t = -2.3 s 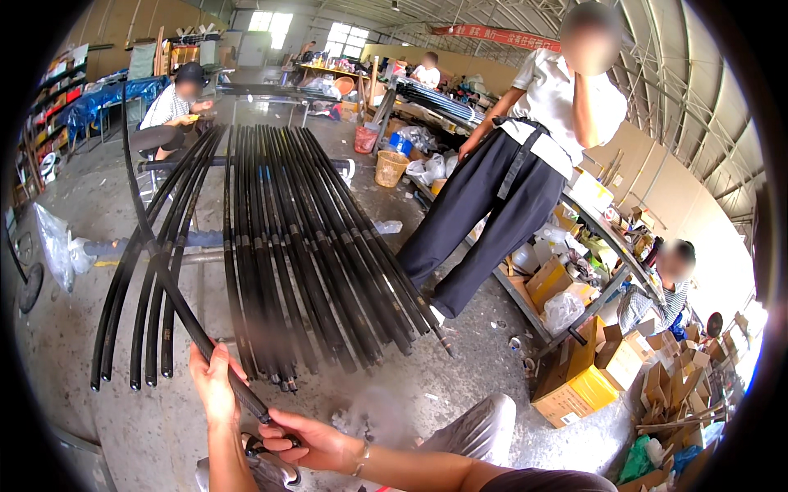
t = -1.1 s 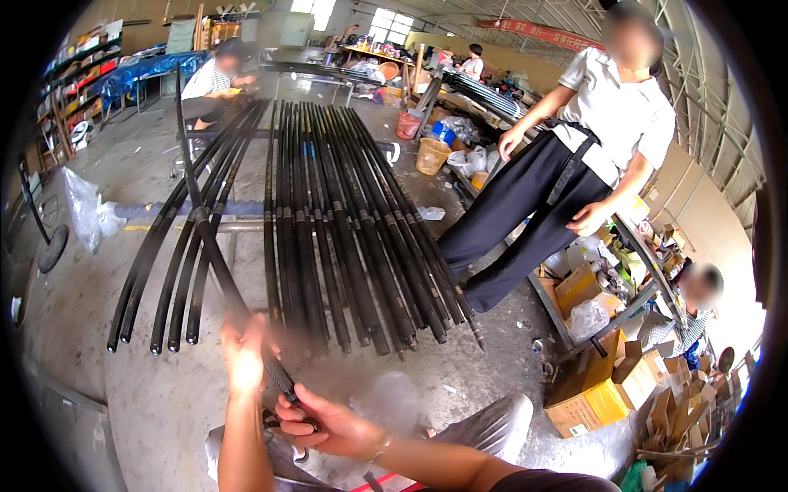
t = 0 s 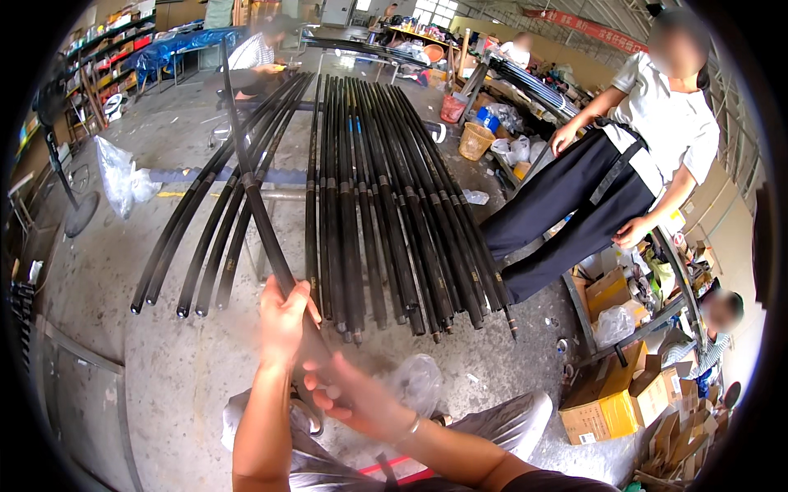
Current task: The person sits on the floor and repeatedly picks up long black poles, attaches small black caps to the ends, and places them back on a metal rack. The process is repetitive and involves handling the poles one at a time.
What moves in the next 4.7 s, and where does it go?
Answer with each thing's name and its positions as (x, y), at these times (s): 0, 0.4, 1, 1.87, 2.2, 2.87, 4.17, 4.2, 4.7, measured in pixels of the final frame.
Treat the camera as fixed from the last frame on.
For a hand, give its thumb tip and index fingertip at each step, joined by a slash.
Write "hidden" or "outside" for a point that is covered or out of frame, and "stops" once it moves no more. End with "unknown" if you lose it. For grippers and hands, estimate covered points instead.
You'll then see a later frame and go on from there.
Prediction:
long black pole: (250, 181) (264, 154) (278, 157) (282, 185) (284, 189) (307, 189) (299, 177) stops
long black pole: (255, 187) (255, 187) (255, 187) (255, 187) (255, 187) (255, 187) (275, 181) (275, 183) (234, 141)
small black-handled tool: (328, 383) (326, 377) (326, 382) (327, 389) (332, 387) (397, 422) hidden hidden hidden
left hand: (305, 282)/(299, 287) (313, 291)/(302, 289) (313, 281)/(301, 279) (309, 272)/(303, 276) (316, 272)/(309, 276) (309, 245)/(302, 259) (270, 267)/(278, 266) (274, 272)/(281, 270) (296, 283)/(288, 273)
right hand: (338, 355)/(309, 369) (333, 360)/(305, 370) (326, 354)/(310, 358) (320, 362)/(315, 355) (320, 364)/(308, 348) (383, 412)/(380, 407) (329, 378)/(310, 392) (325, 374)/(303, 389) (329, 359)/(304, 385)

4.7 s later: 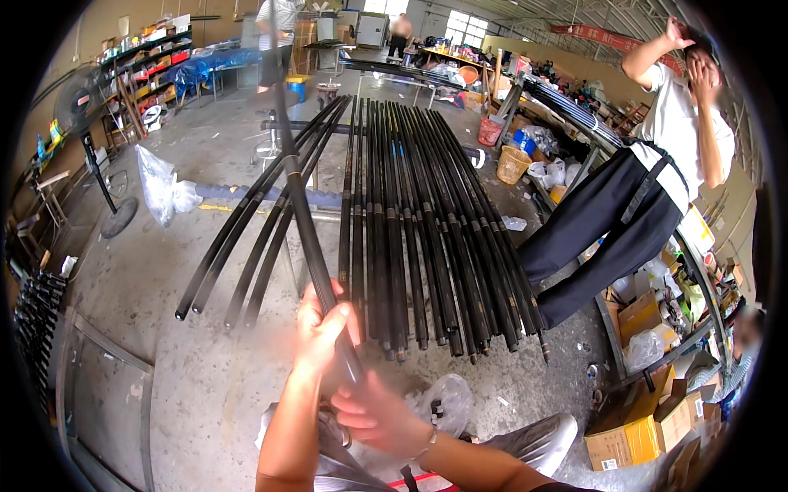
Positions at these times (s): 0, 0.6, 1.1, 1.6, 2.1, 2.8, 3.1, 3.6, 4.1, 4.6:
long black pole: (292, 166) (255, 191) (268, 213) (285, 220) (293, 222) (292, 217) (295, 217) (285, 209) (276, 197) (301, 218)
left hand: (346, 301)/(337, 291) (335, 304)/(328, 297) (332, 303)/(327, 300) (319, 295)/(317, 289) (321, 293)/(322, 301) (321, 295)/(320, 287) (322, 296)/(321, 290) (344, 305)/(338, 300) stops
right hand: (371, 373)/(346, 395) (373, 368)/(363, 390) (378, 364)/(364, 385) (375, 355)/(352, 378) (371, 355)/(355, 376) (376, 355)/(358, 374) (377, 360)/(359, 378) (384, 364)/(379, 373) (393, 368)/(375, 372) (384, 373)/(388, 374)

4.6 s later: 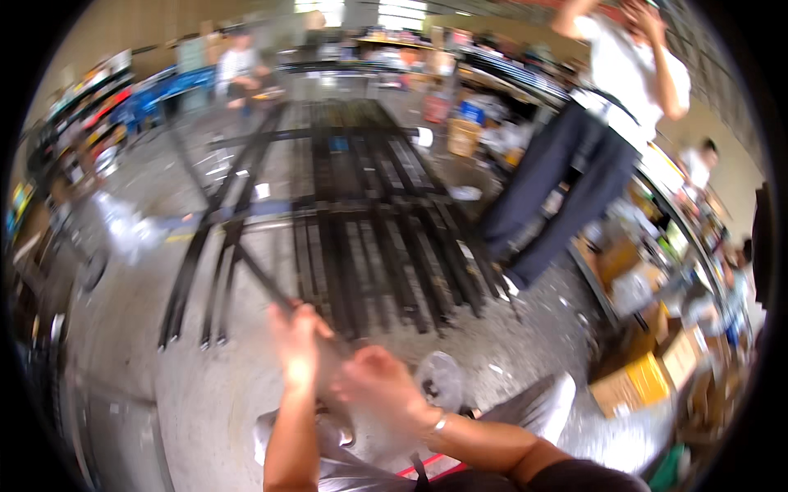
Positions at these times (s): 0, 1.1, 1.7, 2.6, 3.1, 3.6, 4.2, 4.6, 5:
long black pole: (229, 236) (213, 233) (239, 232) (259, 211) (281, 208) (281, 212) (290, 207) (281, 204) (281, 204)
small black-handled tool: hidden (346, 391) (342, 404) (384, 415) (407, 413) (394, 417) hidden hidden hidden
left hand: (299, 309)/(291, 306) (283, 307)/(279, 298) (278, 305)/(278, 301) (287, 284)/(285, 281) (310, 262)/(291, 261) (287, 294)/(284, 281) (284, 288)/(292, 282) (233, 313)/(245, 305) (217, 306)/(229, 292)
right hand: (344, 365)/(350, 365) (342, 361)/(328, 377) (341, 370)/(322, 382) (374, 395)/(363, 402) (398, 391)/(389, 400) (381, 399)/(369, 404) (325, 366)/(305, 353) (327, 371)/(320, 370) (324, 378)/(324, 388)

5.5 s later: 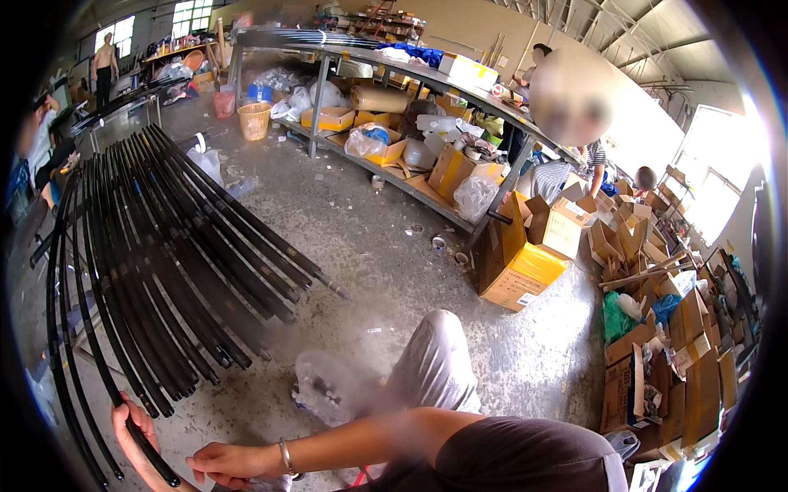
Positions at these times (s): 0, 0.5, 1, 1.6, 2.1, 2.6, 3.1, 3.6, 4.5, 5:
long black pole: (86, 314) (91, 325) (70, 342) (63, 379) (63, 382) (63, 381) (65, 380) stops
small black-handled tool: hidden (231, 489) hidden hidden (241, 467) (244, 468) (244, 466) (241, 466) (236, 467) (244, 465)
right hand: (190, 458)/(210, 481) (189, 449)/(196, 482) (198, 456)/(207, 488) (185, 447)/(208, 461) (192, 432)/(210, 463) (194, 432)/(211, 463) (193, 434)/(210, 460) (192, 426)/(211, 460) (188, 435)/(208, 460) (191, 429)/(211, 460)

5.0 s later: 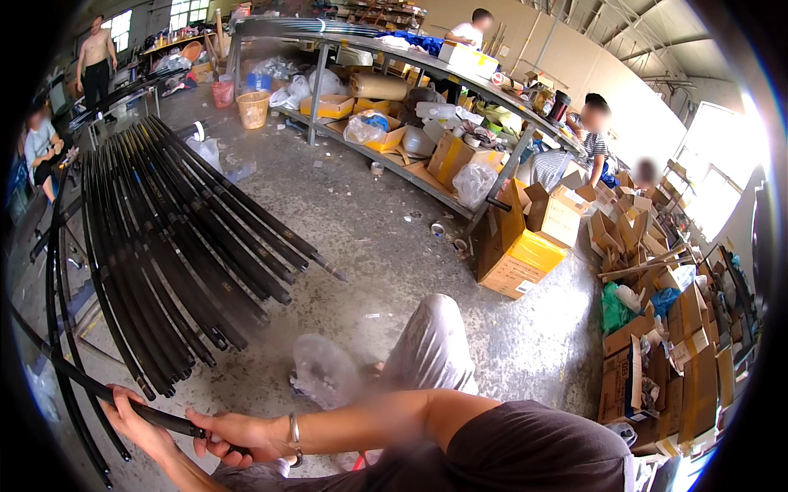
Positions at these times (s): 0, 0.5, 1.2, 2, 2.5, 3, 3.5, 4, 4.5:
long black pole: (60, 362) (44, 353) (47, 351) (49, 357) (46, 349) (62, 326) (68, 323) (76, 315) (76, 315)
left hand: (114, 388)/(115, 384) (126, 385)/(123, 385) (131, 381)/(126, 382) (130, 385)/(126, 385) (131, 384)/(126, 384) (136, 377)/(134, 375) (129, 381)/(132, 376) stops
right hand: (185, 414)/(205, 445) (197, 411)/(210, 441) (202, 414)/(217, 433) (204, 413)/(207, 435) (212, 423)/(206, 435) (207, 445)/(210, 451) (219, 455)/(216, 463) (242, 438)/(247, 447) (246, 442)/(253, 451)

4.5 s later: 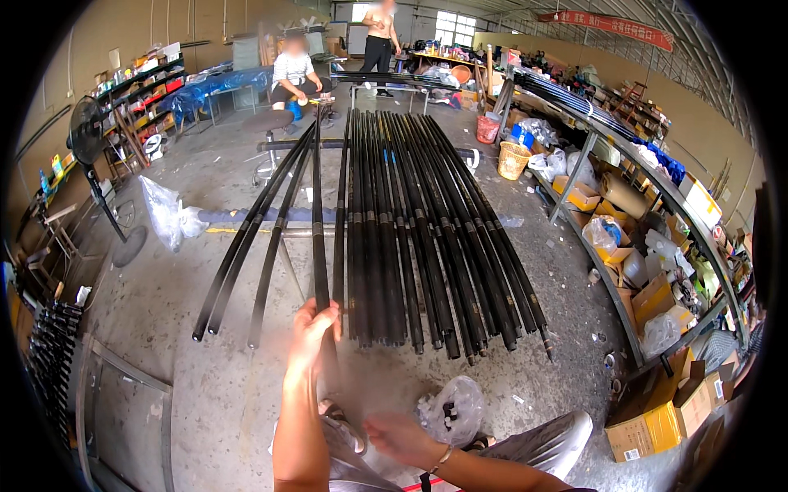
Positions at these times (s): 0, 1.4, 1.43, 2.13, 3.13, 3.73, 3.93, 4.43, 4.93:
long black pole: (281, 223) (281, 223) (281, 223) (291, 218) (291, 196) (262, 198) (255, 196) (250, 206) (255, 209)
left hand: (334, 307)/(335, 305) (297, 283)/(316, 287) (292, 287)/(310, 290) (275, 292)/(295, 287) (325, 293)/(331, 292) (349, 301)/(345, 296) (348, 301)/(345, 297) (355, 304)/(352, 301) (358, 305)/(354, 302)
right hand: (372, 416)/(368, 425) (407, 414)/(403, 424) (408, 414)/(404, 424) (403, 416)/(403, 428) (379, 403)/(366, 410) (387, 349)/(355, 375) (385, 349)/(364, 374) (389, 359)/(378, 375) (396, 353)/(381, 370)

